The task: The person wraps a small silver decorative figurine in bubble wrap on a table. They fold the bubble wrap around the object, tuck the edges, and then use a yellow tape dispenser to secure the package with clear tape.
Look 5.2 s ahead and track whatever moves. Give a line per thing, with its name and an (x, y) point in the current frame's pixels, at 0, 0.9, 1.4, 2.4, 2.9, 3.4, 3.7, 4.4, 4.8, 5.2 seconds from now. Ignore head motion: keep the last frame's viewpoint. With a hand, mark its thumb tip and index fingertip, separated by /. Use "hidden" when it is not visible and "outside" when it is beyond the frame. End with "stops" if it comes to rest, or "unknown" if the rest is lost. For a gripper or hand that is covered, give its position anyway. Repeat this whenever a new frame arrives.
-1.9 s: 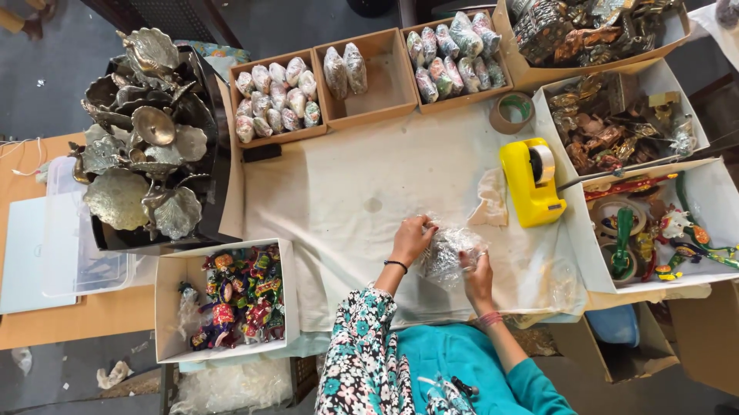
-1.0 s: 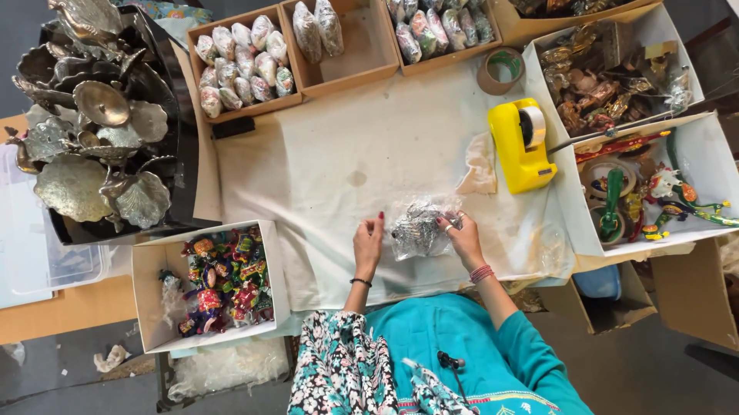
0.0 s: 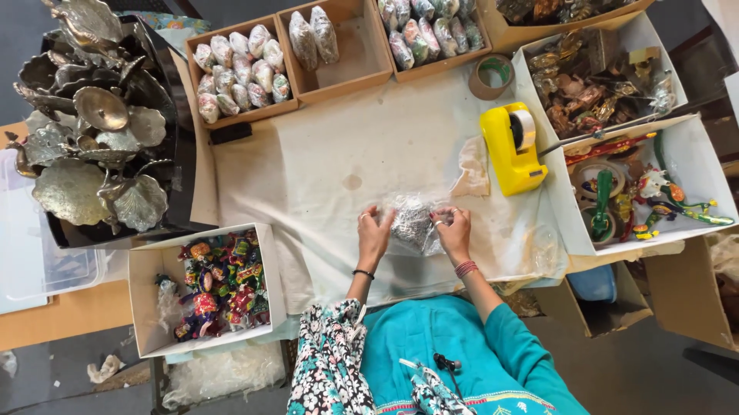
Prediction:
small silver figurine: (412, 224) (394, 215) (389, 207) (400, 207) (393, 207) (396, 206) (393, 206) (385, 208) stops
clear bubble wrap sheet: (413, 224) (394, 212) (390, 205) (396, 203) (393, 207) (397, 204) (396, 206) (393, 217) (396, 203) (391, 205)
left hand: (386, 211)/(374, 206) (377, 196)/(369, 200) (365, 186)/(362, 185) (396, 221)/(393, 203) (386, 212)/(357, 192) (394, 212)/(376, 187) (389, 211)/(381, 194) (368, 195)/(359, 190) (373, 171)/(367, 175) (359, 176)/(347, 174)
right hand: (433, 214)/(439, 212) (410, 188)/(415, 190) (413, 192)/(426, 174) (411, 194)/(411, 181) (409, 207)/(411, 195) (414, 216)/(415, 213) (421, 207)/(420, 205) (393, 225)/(386, 193) (390, 228)/(389, 196) (385, 230)/(386, 198)

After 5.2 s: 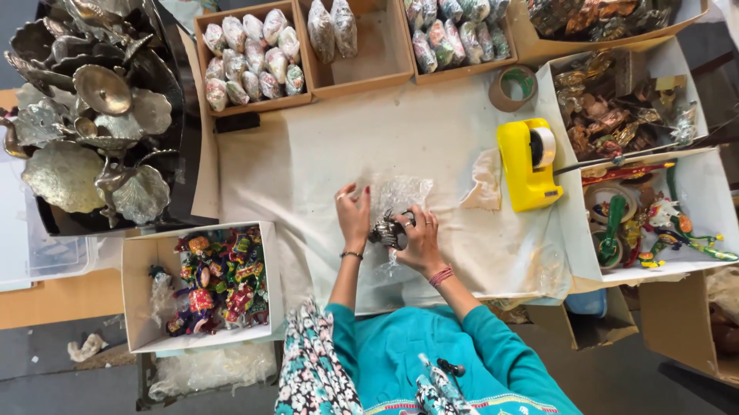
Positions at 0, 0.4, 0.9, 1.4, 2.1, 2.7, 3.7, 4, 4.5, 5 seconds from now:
small silver figurine: (390, 231) (387, 232) (393, 234) (393, 234) (396, 222) (404, 218) (404, 226) stops
clear bubble wrap sheet: (397, 221) (392, 230) (395, 243) (398, 225) (396, 213) (401, 208) (403, 210) (402, 211) stops
left hand: (367, 188)/(353, 185) (374, 277)/(357, 258) (403, 316)/(393, 281) (369, 259)/(373, 251) (372, 212)/(371, 217) (415, 230)/(399, 207) (412, 236)/(394, 200) (416, 241)/(392, 202) (420, 245)/(394, 205) (422, 245)/(394, 204)
right hand: (390, 248)/(394, 216) (382, 247)/(392, 216) (418, 291)/(415, 283) (425, 260)/(423, 251) (422, 205)/(424, 211) (417, 203)/(422, 203) (409, 228)/(404, 210) (412, 229)/(404, 213) (418, 195)/(426, 183) (409, 193)/(415, 191)

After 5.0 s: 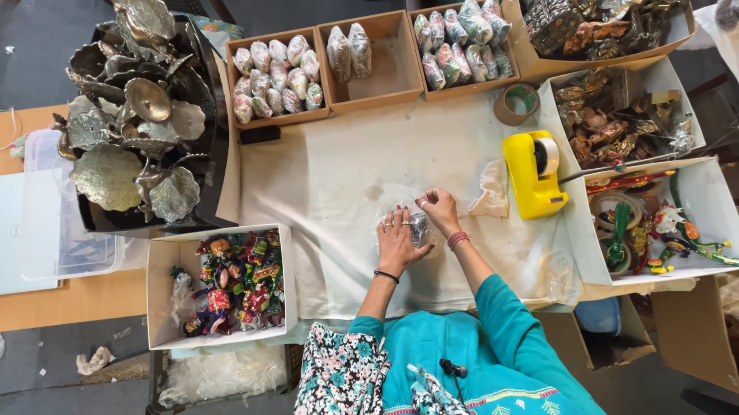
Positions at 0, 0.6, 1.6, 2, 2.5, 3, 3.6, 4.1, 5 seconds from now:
small silver figurine: (413, 228) (412, 231) (396, 233) (407, 234) (401, 234) (399, 234) (403, 221) (434, 254) (416, 244)
clear bubble wrap sheet: (408, 217) (409, 225) (393, 227) (401, 227) (393, 232) (396, 230) (401, 216) (431, 251) (414, 243)
left hand: (432, 247)/(404, 208) (424, 238)/(407, 215) (394, 232)/(368, 215) (375, 207)/(362, 198) (364, 234)/(361, 234) (406, 229)/(407, 229) (408, 221)/(410, 215) (438, 250)/(434, 238) (427, 240)/(420, 228)
right hand: (418, 199)/(424, 197) (416, 220)/(413, 216) (403, 262)/(403, 225) (403, 258)/(406, 223) (395, 254)/(407, 219) (406, 257)/(409, 232) (418, 263)/(426, 236) (444, 239)/(433, 231) (436, 274)/(434, 232)

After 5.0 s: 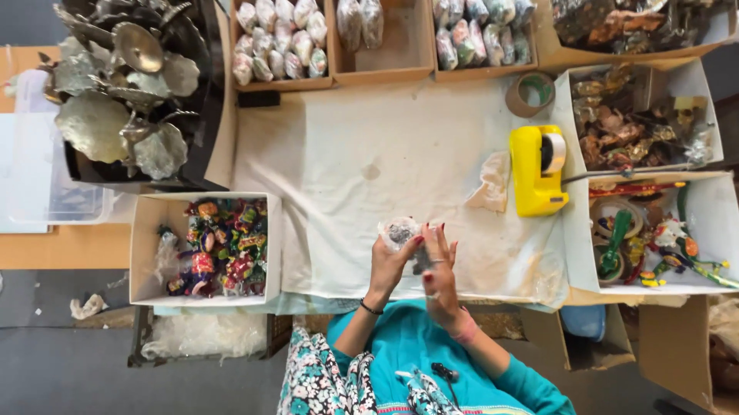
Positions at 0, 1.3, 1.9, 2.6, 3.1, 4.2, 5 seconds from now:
small silver figurine: (405, 242) (413, 262) (413, 263) (411, 270) (414, 269) (412, 272) (414, 265)
clear bubble wrap sheet: (404, 240) (414, 262) (409, 259) (408, 270) (412, 269) (409, 272) (411, 262)
left hand: (417, 239)/(412, 225) (429, 263)/(388, 212) (387, 232)/(395, 228) (375, 226)/(378, 224) (392, 247)/(395, 239) (390, 241)/(390, 235) (386, 242)/(397, 226)
right hand: (420, 274)/(424, 232) (420, 250)/(412, 234) (419, 246)/(414, 241) (407, 261)/(409, 249) (410, 259)/(413, 247) (407, 264)/(410, 250) (423, 243)/(417, 239)

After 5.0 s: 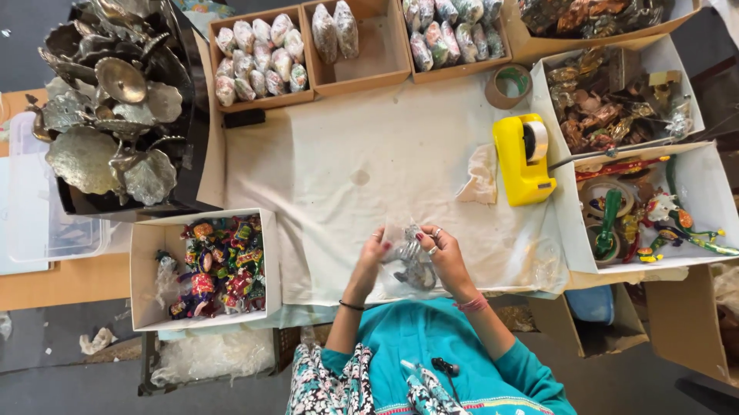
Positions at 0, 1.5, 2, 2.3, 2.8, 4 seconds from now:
small silver figurine: (412, 259) (391, 213) (395, 215) stops
clear bubble wrap sheet: (409, 256) (391, 207) (395, 209) stops
left hand: (382, 238)/(392, 221) (388, 204)/(380, 196) (389, 200)/(388, 199) (397, 208)/(397, 205) (402, 216)/(404, 201) (405, 218)/(403, 204)
right hand: (419, 236)/(413, 232) (400, 208)/(401, 194) (398, 213)/(395, 199) (400, 210)/(409, 200) (415, 201)/(424, 185) (412, 207)/(409, 202)

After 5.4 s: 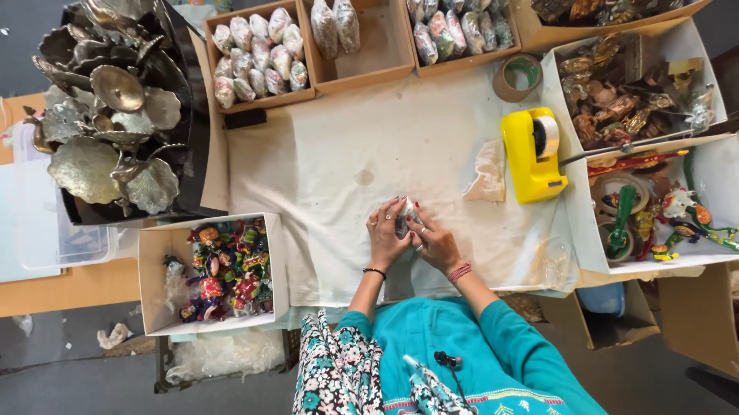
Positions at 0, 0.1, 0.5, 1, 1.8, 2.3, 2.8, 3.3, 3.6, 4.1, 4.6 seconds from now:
small silver figurine: (405, 221) (405, 220) (404, 221) (397, 221) (416, 215) (415, 209) (430, 214) stops
clear bubble wrap sheet: (405, 219) (405, 218) (404, 217) (397, 220) (415, 213) (414, 208) (428, 213) stops
left hand: (412, 232)/(403, 199) (414, 229)/(401, 197) (416, 230)/(394, 195) (407, 235)/(372, 205) (421, 235)/(401, 228) (410, 224)/(399, 223) (418, 212)/(406, 206) (412, 213)/(413, 209) (413, 207)/(412, 204) (405, 205)/(414, 202) (416, 207)/(412, 205)
right hand: (415, 233)/(408, 219) (417, 226)/(413, 221) (407, 213)/(415, 197) (407, 216)/(396, 190) (425, 230)/(445, 215) (429, 229)/(433, 214) (430, 238)/(442, 222) (426, 249)/(433, 233) stops

